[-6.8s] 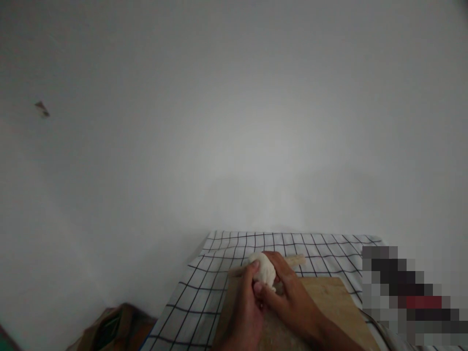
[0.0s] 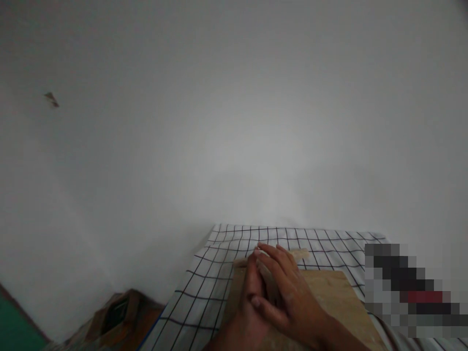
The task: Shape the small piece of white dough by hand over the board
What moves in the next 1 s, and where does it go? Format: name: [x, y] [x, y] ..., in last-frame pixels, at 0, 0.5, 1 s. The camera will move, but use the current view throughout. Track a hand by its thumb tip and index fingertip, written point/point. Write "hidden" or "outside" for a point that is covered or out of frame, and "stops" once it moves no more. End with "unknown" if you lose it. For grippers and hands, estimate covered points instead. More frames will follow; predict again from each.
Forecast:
left hand: [267, 270]/[268, 262] [262, 254]/[273, 257] unknown
right hand: [259, 304]/[257, 257] [258, 296]/[253, 265] [270, 285]/[268, 284]

